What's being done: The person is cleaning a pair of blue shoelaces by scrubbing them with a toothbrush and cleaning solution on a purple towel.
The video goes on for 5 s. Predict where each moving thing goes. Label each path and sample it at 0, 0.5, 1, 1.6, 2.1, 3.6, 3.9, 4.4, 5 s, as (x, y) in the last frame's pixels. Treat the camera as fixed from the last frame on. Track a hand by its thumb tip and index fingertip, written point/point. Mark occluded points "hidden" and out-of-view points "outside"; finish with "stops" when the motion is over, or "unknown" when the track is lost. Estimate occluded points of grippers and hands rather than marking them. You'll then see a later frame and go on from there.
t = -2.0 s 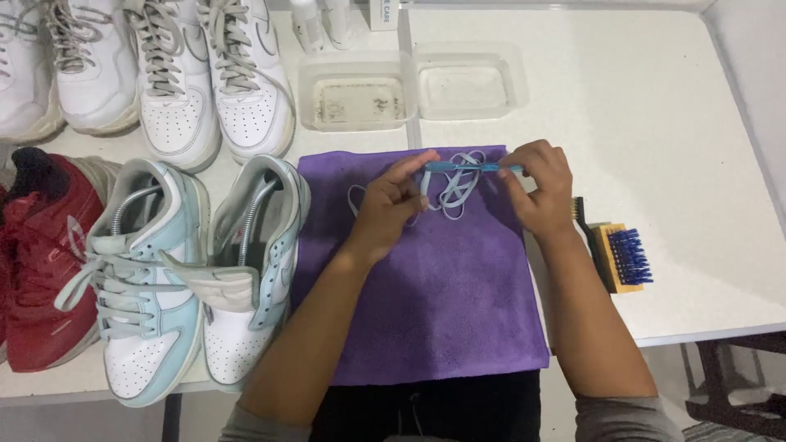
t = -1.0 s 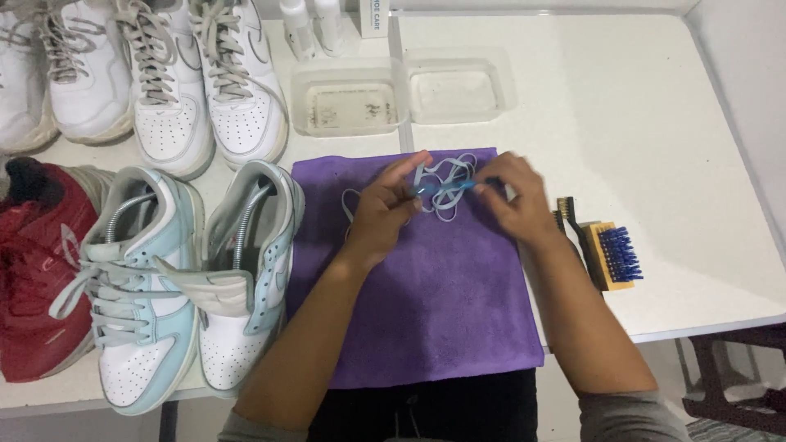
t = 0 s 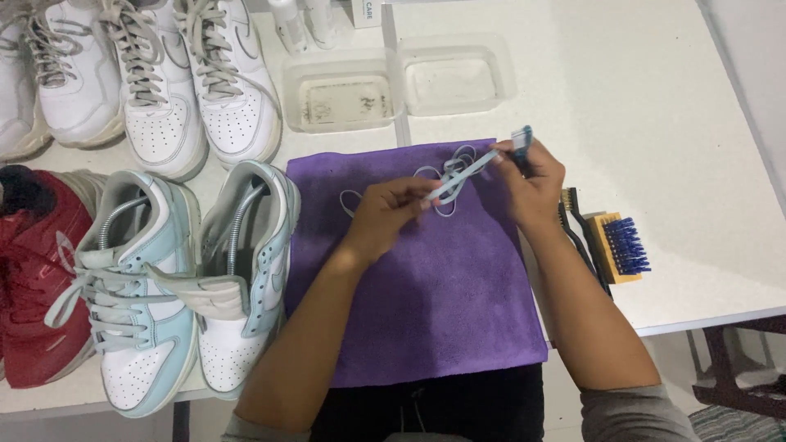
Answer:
blue toothbrush: (522, 152) (528, 156) (539, 153) (570, 138) (586, 146) (513, 174) (508, 167) (495, 161) (427, 110)
light blue shoelace: (452, 180) (449, 176) (452, 176) (455, 173) (456, 179) (459, 186) (460, 188) (453, 190) (435, 201)
left hand: (430, 205)/(439, 182) (410, 184)/(417, 162) (410, 188)/(423, 164) (397, 179)/(408, 154) (413, 193)/(428, 167) (457, 226)/(474, 203) (458, 239)/(477, 199) (451, 226)/(465, 189) (433, 207)/(448, 180)
right hand: (486, 156)/(489, 145) (512, 142)/(510, 137) (525, 136)/(522, 138) (554, 130)/(550, 128) (552, 132)/(549, 129) (485, 164)/(480, 161) (481, 163)/(476, 155) (473, 167)/(472, 151) (455, 122)/(444, 113)

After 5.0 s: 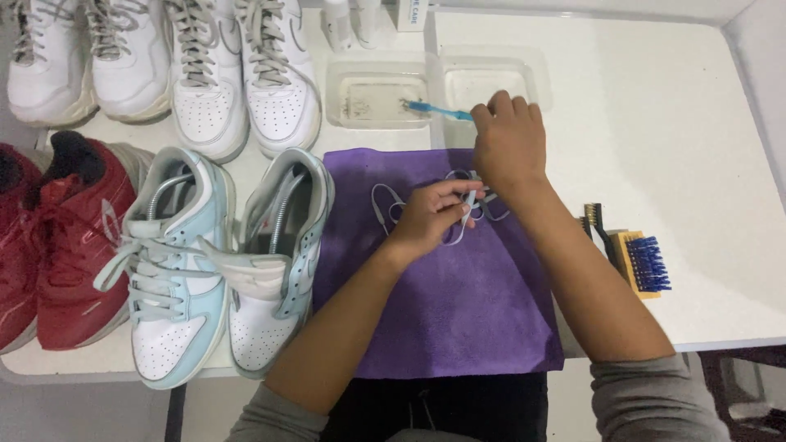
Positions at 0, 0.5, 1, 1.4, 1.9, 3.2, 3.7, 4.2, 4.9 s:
blue toothbrush: (464, 115) (486, 118) (504, 178) (507, 173) (502, 178) (546, 157) (609, 156) (655, 153) (685, 150)
light blue shoelace: (468, 203) (471, 197) (471, 194) (474, 192) (473, 191) (483, 191) (492, 189) (493, 183) (488, 178)
left hand: (466, 209)/(483, 183) (459, 199)/(473, 167) (455, 195)/(461, 158) (455, 199)/(463, 160) (457, 196)/(465, 152) (474, 220)/(495, 178) (474, 224)/(492, 193) (461, 198)/(473, 177) (434, 179)/(450, 151)
right hand: (491, 129)/(481, 119) (519, 127)/(507, 119) (522, 182)/(515, 172) (524, 174)/(523, 168) (518, 178)/(516, 171) (499, 175)/(502, 169) (535, 155)/(538, 153) (583, 143)/(585, 145) (621, 131)/(616, 139)

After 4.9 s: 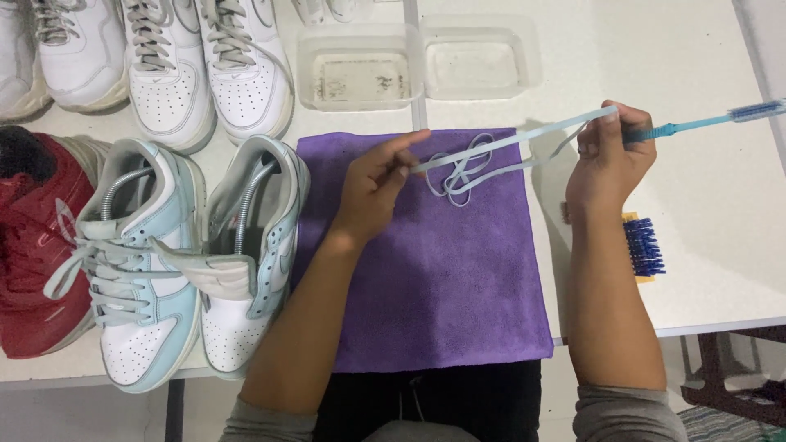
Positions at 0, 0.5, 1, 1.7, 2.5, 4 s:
blue toothbrush: (682, 126) (691, 120) (700, 126) (678, 108) (604, 99) (473, 116)
light blue shoelace: (469, 163) (471, 163) (472, 164) (483, 181) (471, 176) (456, 179)
left hand: (410, 166)/(425, 135) (410, 170)/(428, 144) (409, 184)/(442, 150) (444, 239)/(505, 206) (455, 212)/(480, 157) (441, 210)/(463, 157)
right hand: (612, 107)/(608, 116) (628, 109)/(626, 109) (643, 106)/(638, 105) (610, 103)/(610, 107) (551, 131)/(568, 96) (478, 136)/(479, 115)

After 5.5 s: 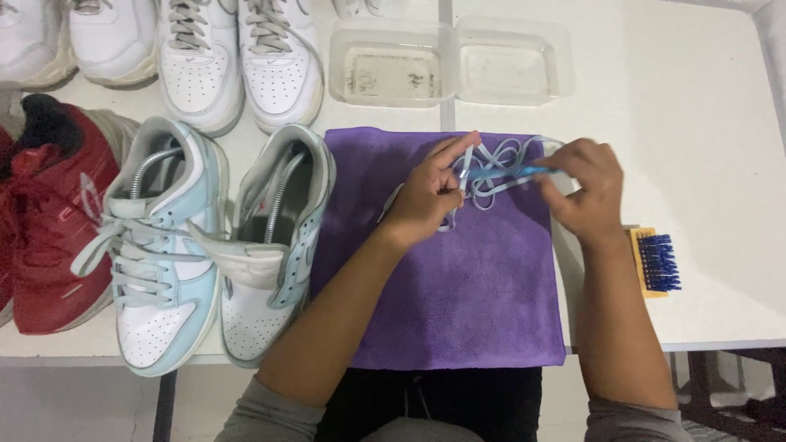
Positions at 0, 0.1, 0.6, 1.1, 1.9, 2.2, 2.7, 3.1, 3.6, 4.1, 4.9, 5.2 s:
blue toothbrush: (522, 171) (525, 173) (532, 163) (529, 166) (504, 188) (537, 168) (523, 152) (569, 156) (653, 143) (674, 135) (594, 115) (499, 181)
light blue shoelace: (481, 176) (484, 176) (488, 175) (490, 178) (495, 170) (493, 170) (494, 180) (506, 178) (513, 181) (514, 176) (505, 175) (494, 184)
left hand: (459, 197)/(477, 132) (458, 199)/(478, 136) (461, 204)/(485, 143) (462, 209)/(487, 144) (468, 209)/(489, 140) (463, 205)/(479, 133) (470, 220)/(501, 167) (472, 223)/(498, 184) (475, 209)/(493, 181) (469, 198)/(485, 172) (454, 196)/(481, 163) (462, 197)/(485, 161)
right hand: (532, 172)/(536, 163) (536, 174)/(538, 164) (543, 166)/(552, 159) (542, 168)/(550, 164) (513, 190)/(514, 182) (537, 168)/(535, 161) (497, 183)/(498, 159) (533, 160)/(539, 147) (603, 137)/(611, 125) (634, 126)/(631, 122) (572, 164)/(570, 131) (478, 203)/(483, 181)

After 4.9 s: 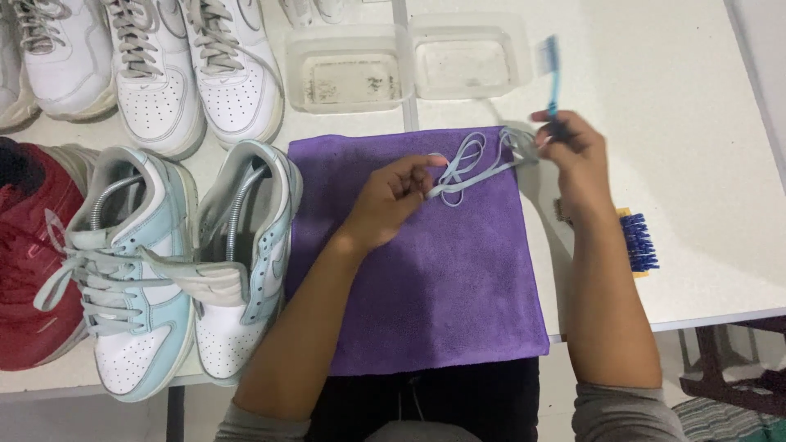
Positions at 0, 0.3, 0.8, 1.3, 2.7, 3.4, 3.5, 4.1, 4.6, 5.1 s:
blue toothbrush: (553, 101) (464, 176) (510, 177) (549, 155) (535, 116) (523, 124) (521, 139) (475, 177) (498, 158) (502, 154)
left hand: (422, 195)/(444, 160) (429, 195)/(446, 157) (437, 206)/(449, 161) (448, 218)/(468, 187) (450, 222)/(470, 181) (441, 219)/(460, 184) (436, 204)/(450, 159) (435, 200)/(447, 149) (426, 196)/(441, 146) (423, 193)/(445, 142)
right hand: (537, 152)/(532, 118) (446, 200)/(448, 177) (478, 166)/(483, 154) (506, 141)/(513, 134) (523, 151)/(521, 124) (511, 156)/(508, 135) (523, 157)/(517, 142) (480, 174)/(487, 167) (500, 156)/(509, 150) (510, 152)/(518, 148)

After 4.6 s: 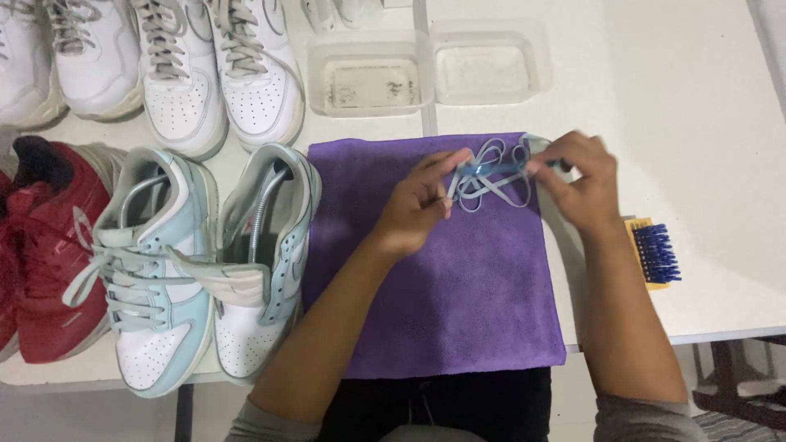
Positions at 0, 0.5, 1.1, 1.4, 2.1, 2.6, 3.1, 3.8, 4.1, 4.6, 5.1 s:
blue toothbrush: (518, 167) (522, 162) (519, 167) (520, 167) (486, 181) (508, 163) (511, 156) (563, 125) (553, 125) (485, 197) (541, 161)
left hand: (445, 203)/(461, 154) (442, 200)/(465, 151) (438, 196)/(463, 149) (440, 198)/(461, 147) (451, 199)/(460, 146) (443, 198)/(458, 144) (437, 196)/(455, 147) (430, 190)/(438, 139) (427, 195)/(441, 139) (449, 208)/(468, 163) (479, 206)/(482, 193)
right hand: (520, 164)/(529, 160) (530, 161)/(538, 157) (523, 165)/(532, 157) (523, 164)/(533, 156) (493, 179)/(500, 172) (515, 161)/(524, 157) (519, 155)/(530, 150) (577, 126)/(572, 133) (517, 168)/(524, 144) (468, 194)/(470, 184) (484, 178)/(489, 180)

